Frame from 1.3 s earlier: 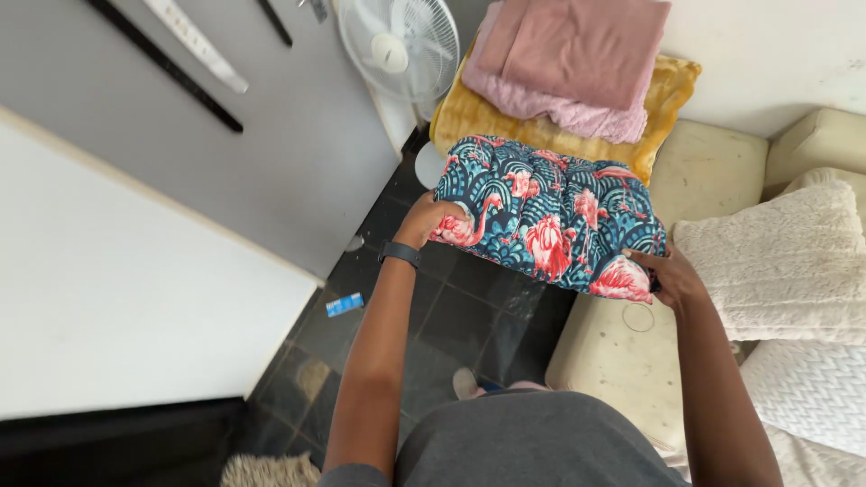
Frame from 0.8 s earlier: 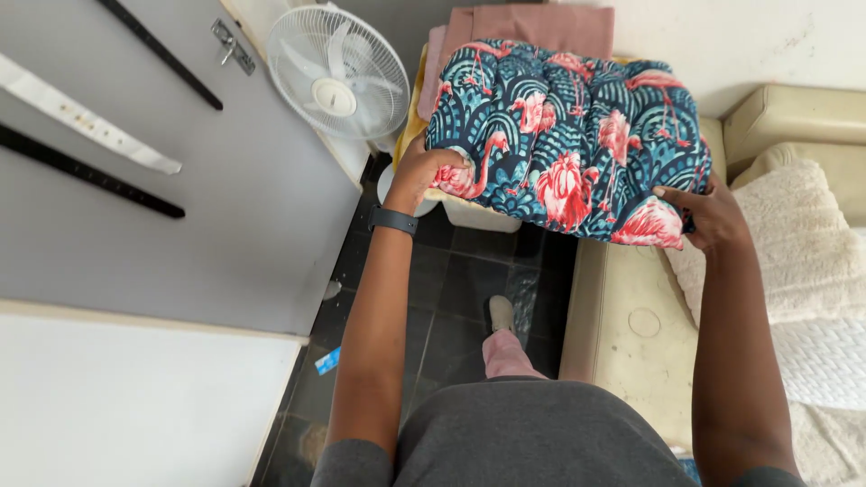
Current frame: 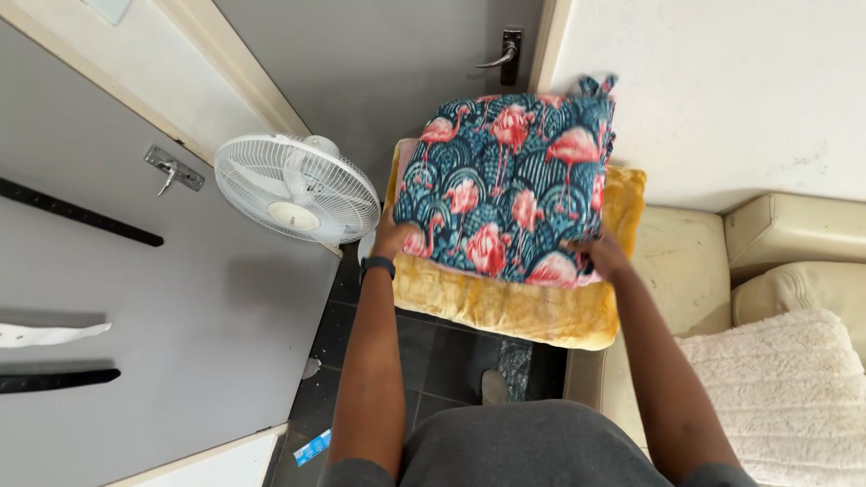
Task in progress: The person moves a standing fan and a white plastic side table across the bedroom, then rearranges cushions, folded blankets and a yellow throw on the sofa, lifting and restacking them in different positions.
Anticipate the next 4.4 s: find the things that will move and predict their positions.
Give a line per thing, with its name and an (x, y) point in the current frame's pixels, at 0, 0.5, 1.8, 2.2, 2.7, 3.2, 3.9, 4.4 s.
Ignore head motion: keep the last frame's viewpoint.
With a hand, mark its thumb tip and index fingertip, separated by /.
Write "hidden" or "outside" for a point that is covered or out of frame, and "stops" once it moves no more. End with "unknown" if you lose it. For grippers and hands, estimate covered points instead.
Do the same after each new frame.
flamingo print cushion: (506, 185) (534, 183) (427, 167) (427, 167) (427, 167) (427, 167) (427, 167) hidden
left hand: (417, 226)/(406, 200) (441, 194)/(423, 158) (507, 233)/(493, 196) (515, 371)/(524, 336) outside outside outside outside
right hand: (565, 246)/(574, 217) (590, 182)/(611, 161) (577, 247)/(613, 220) (560, 378)/(603, 361) outside outside outside outside

